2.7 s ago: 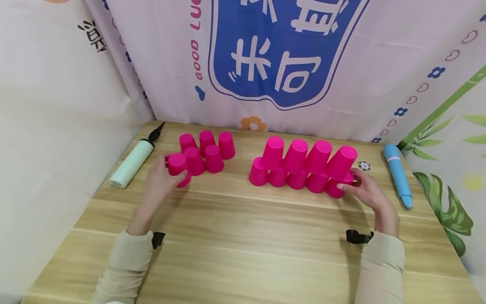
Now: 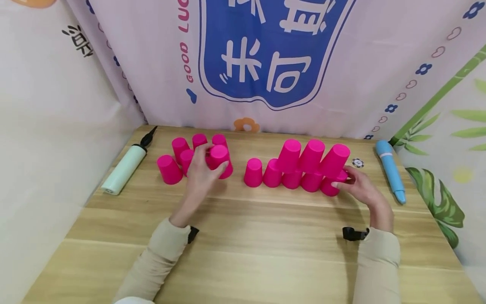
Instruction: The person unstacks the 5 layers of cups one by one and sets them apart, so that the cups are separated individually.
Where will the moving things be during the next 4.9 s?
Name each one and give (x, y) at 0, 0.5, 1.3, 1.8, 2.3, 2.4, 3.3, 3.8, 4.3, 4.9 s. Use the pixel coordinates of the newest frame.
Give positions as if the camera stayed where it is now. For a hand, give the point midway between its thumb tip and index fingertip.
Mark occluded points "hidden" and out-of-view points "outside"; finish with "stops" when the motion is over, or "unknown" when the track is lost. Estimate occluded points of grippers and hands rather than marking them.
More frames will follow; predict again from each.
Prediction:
pink plastic cup: (220, 160) (203, 174) (200, 176) stops
pink plastic cup: (289, 155) (289, 155) (289, 155) (289, 155) (289, 155) (289, 155) (289, 153) (268, 150) (160, 141) (163, 158)
left hand: (214, 154) (196, 166) (192, 165) (237, 157) (268, 157) (269, 155) (282, 148) (262, 148) (157, 141) (156, 156)

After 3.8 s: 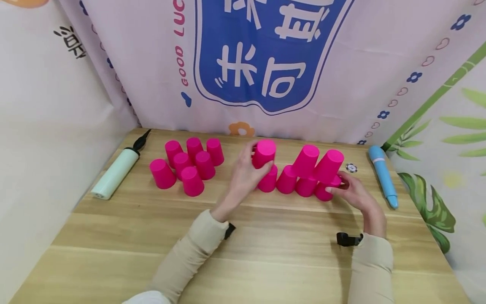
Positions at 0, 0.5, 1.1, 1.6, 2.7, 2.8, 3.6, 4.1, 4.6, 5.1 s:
pink plastic cup: (264, 154) (154, 145) (156, 161) (169, 178) (174, 183) stops
left hand: (258, 152) (150, 144) (150, 159) (163, 172) (166, 175) (164, 175) (167, 172) stops

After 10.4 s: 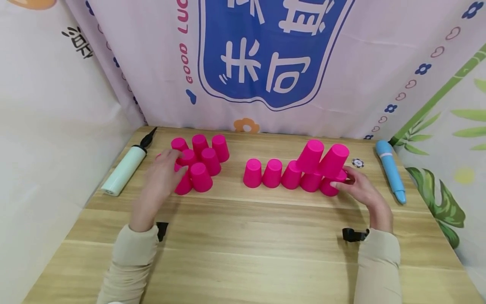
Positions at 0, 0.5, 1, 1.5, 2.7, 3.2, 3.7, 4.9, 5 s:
pink plastic cup: (311, 155) (311, 155) (311, 155) (312, 152) (134, 172) (152, 180) (156, 182) stops
left hand: (181, 163) (263, 157) (306, 146) (305, 147) (124, 166) (141, 175) (146, 177) (300, 154) (313, 152)

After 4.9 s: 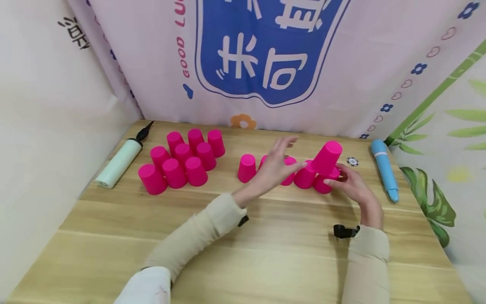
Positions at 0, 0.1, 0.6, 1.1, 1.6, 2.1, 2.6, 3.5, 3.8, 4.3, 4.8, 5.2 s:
pink plastic cup: (327, 158) (327, 158) (332, 152) (264, 168) (191, 184) (188, 186) (181, 187) stops
pink plastic cup: (247, 168) (247, 168) (247, 168) (247, 168) (247, 168) (247, 168) (247, 168) (228, 155) (226, 156) (219, 156) stops
pink plastic cup: (264, 161) (264, 161) (264, 161) (264, 161) (264, 161) (264, 161) (264, 161) (264, 161) (264, 161) (264, 161) (265, 166) (259, 172)
left hand: (295, 150) (308, 149) (328, 148) (262, 165) (187, 175) (183, 176) (208, 170) (226, 149) (223, 149) (248, 153) (264, 168) (257, 169)

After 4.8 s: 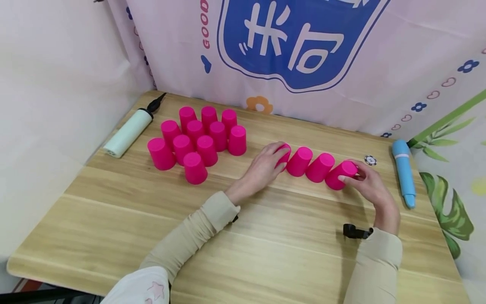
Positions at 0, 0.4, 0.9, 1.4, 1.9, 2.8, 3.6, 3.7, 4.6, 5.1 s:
pink plastic cup: (283, 155) (276, 161) (240, 160) (231, 162) (231, 160) (231, 154) stops
pink plastic cup: (299, 161) (299, 161) (299, 161) (299, 161) (299, 161) (305, 161) (248, 176) (236, 176) (221, 178) (223, 178)
left hand: (281, 157) (273, 158) (239, 147) (230, 147) (242, 146) (299, 159) (249, 167) (238, 168) (218, 170) (225, 168)

